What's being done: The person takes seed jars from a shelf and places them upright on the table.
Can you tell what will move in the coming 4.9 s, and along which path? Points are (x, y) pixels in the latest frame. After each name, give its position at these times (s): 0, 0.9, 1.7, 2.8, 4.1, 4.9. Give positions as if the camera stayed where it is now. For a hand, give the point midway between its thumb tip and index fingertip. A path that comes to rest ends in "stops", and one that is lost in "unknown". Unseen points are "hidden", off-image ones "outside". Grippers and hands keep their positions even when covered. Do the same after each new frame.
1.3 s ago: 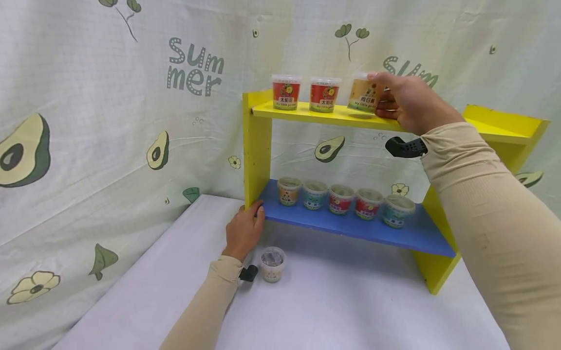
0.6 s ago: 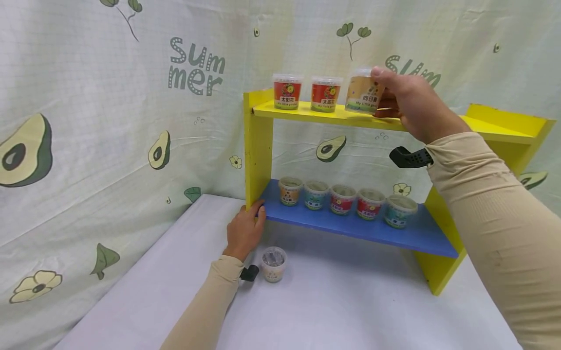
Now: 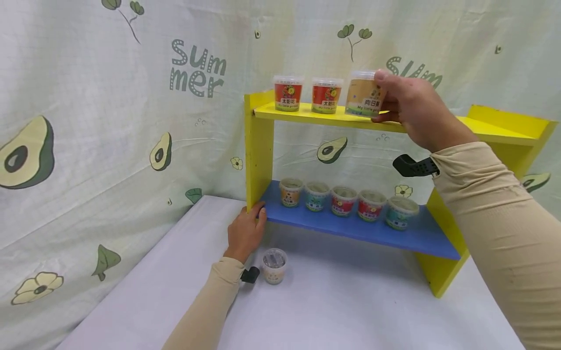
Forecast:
orange-label seed jar: (365, 94) (367, 118) (356, 161) (346, 212) (321, 244) (312, 255)
right hand: (375, 80) (377, 101) (364, 147) (354, 203) (326, 240) (316, 254)

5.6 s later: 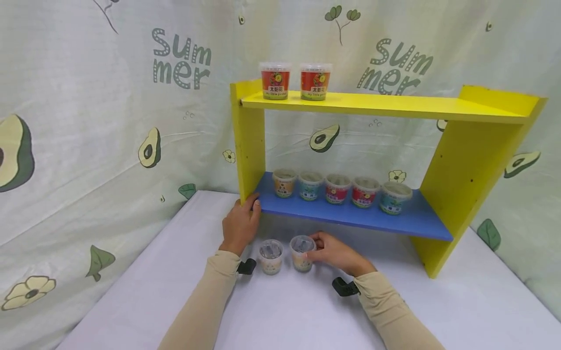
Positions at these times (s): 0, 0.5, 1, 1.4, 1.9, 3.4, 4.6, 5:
right hand: (308, 252) (306, 254) (303, 255) (304, 253) (305, 253) (317, 236) (329, 157) (326, 117)

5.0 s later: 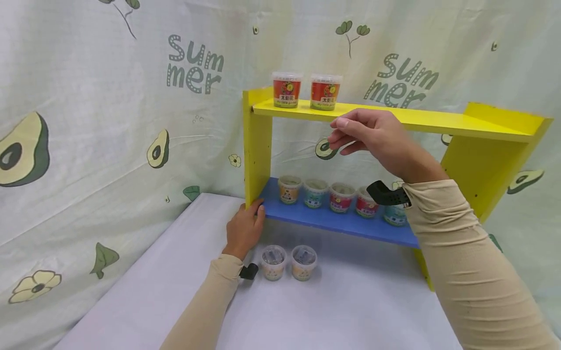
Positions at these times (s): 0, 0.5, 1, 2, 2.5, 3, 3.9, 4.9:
red-label seed jar: (325, 92) (325, 92) (325, 92) (324, 92) (323, 93) (334, 92) (347, 83) (353, 81)
right hand: (337, 126) (356, 75) (353, 73) (326, 78) (326, 83) (335, 79) (350, 69) (356, 67)

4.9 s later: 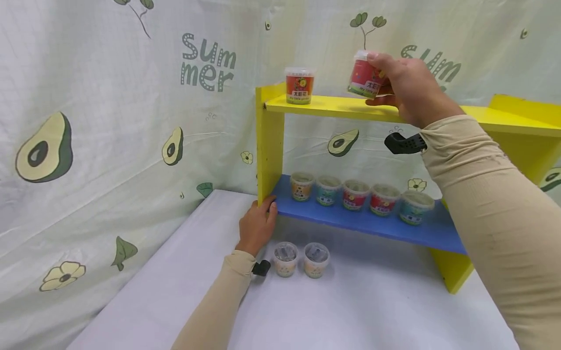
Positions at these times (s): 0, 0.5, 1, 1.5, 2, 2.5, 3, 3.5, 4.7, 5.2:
red-label seed jar: (367, 75) (380, 81) (389, 85) (397, 107) (390, 155) (377, 190) (370, 215) (367, 225) (373, 234) (373, 239)
right hand: (370, 61) (382, 64) (398, 66) (410, 88) (397, 138) (381, 175) (376, 203) (373, 215) (379, 225) (377, 231)

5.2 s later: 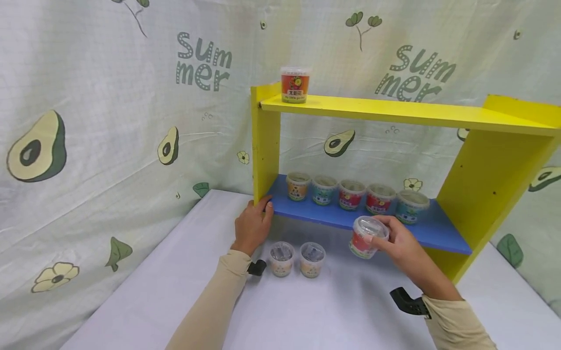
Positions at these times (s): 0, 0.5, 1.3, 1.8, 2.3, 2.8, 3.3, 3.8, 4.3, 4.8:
red-label seed jar: (368, 237) (366, 243) (359, 251) (353, 258) (347, 264) (345, 263) stops
right hand: (372, 229) (371, 236) (364, 246) (356, 255) (350, 261) (346, 257) stops

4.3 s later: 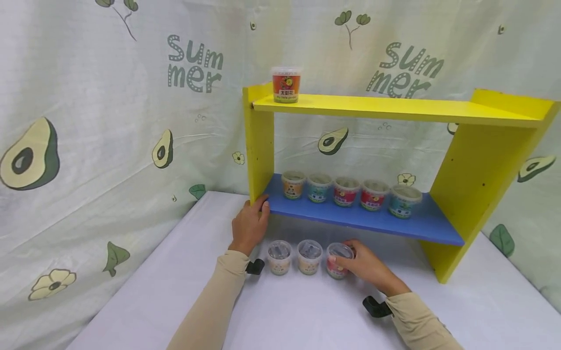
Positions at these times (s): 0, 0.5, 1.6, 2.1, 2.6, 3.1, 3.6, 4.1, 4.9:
right hand: (339, 254) (340, 254) (350, 251) (358, 247) (359, 247) (353, 242) (346, 231) (351, 210) (351, 153)

